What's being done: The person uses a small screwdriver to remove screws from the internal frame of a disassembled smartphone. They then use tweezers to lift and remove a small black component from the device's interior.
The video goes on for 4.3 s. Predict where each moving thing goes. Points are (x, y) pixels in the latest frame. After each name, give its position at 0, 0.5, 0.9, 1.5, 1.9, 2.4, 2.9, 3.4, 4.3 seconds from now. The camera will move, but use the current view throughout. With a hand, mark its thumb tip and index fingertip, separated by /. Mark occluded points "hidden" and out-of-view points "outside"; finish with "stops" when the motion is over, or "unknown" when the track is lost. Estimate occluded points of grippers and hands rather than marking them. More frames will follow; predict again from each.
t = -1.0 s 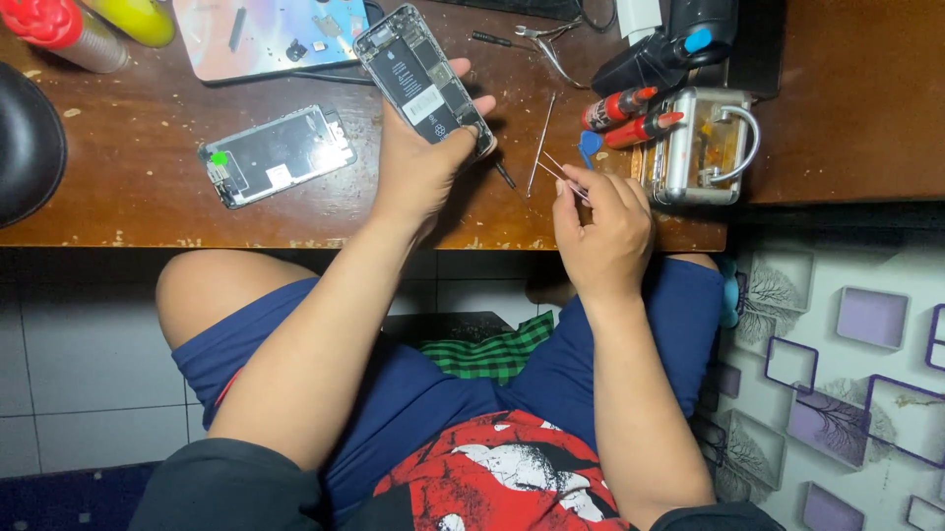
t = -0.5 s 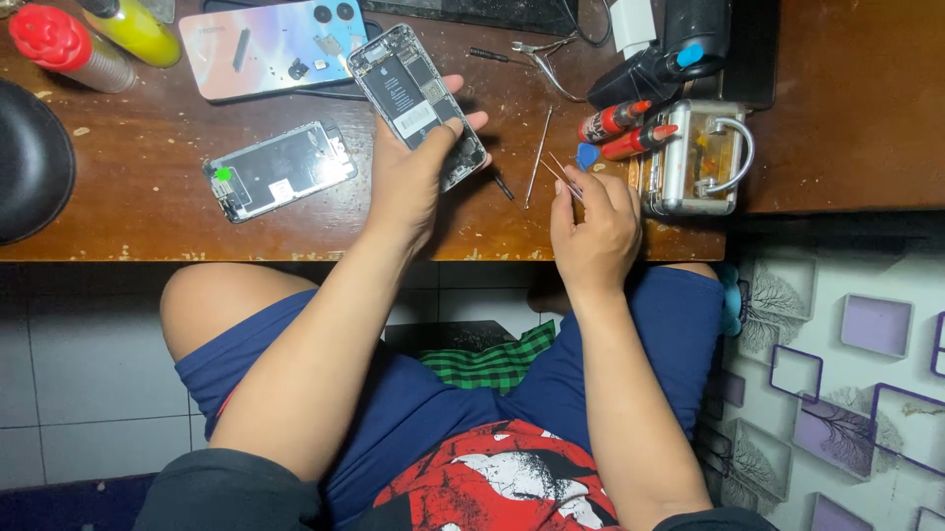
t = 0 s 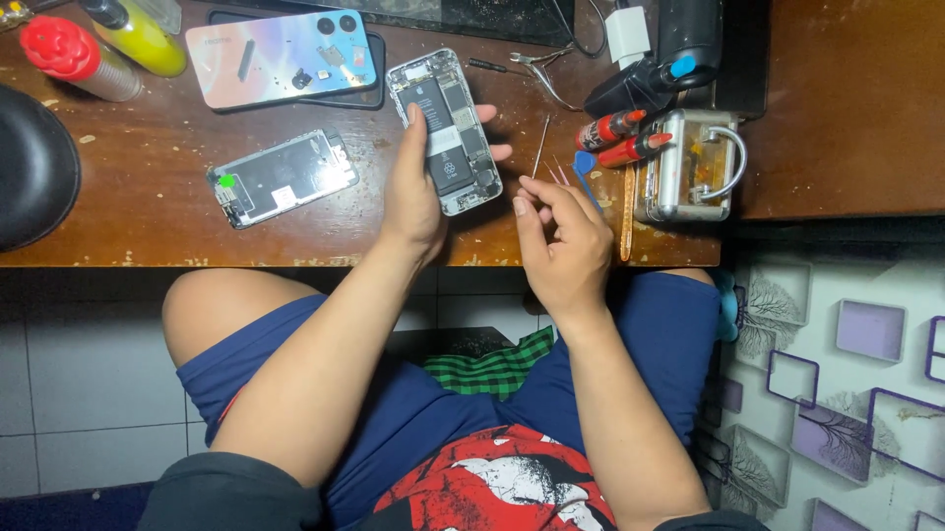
opened smartphone body with exposed battery: (444, 131) (465, 142) (470, 143) (423, 122) (402, 112) (410, 156) (427, 171) (446, 174) (453, 174)
pink tweezers: (564, 183) (559, 176) (561, 175) (564, 186) (574, 202) (574, 202) (574, 202) (561, 191) (534, 185)
left hand: (414, 110)/(470, 97) (431, 126)/(480, 119) (440, 130)/(492, 122) (426, 99)/(443, 99) (395, 91)/(404, 77) (406, 156)/(392, 126) (433, 170)/(352, 111) (444, 179)/(384, 107) (457, 183)/(404, 104)
right hand: (524, 199)/(524, 182) (497, 193)/(507, 179) (506, 193)/(516, 172) (560, 198)/(561, 193) (477, 228)/(480, 229) (483, 227)/(486, 225) (485, 229)/(486, 222) (568, 216)/(565, 200) (552, 188)/(555, 178)

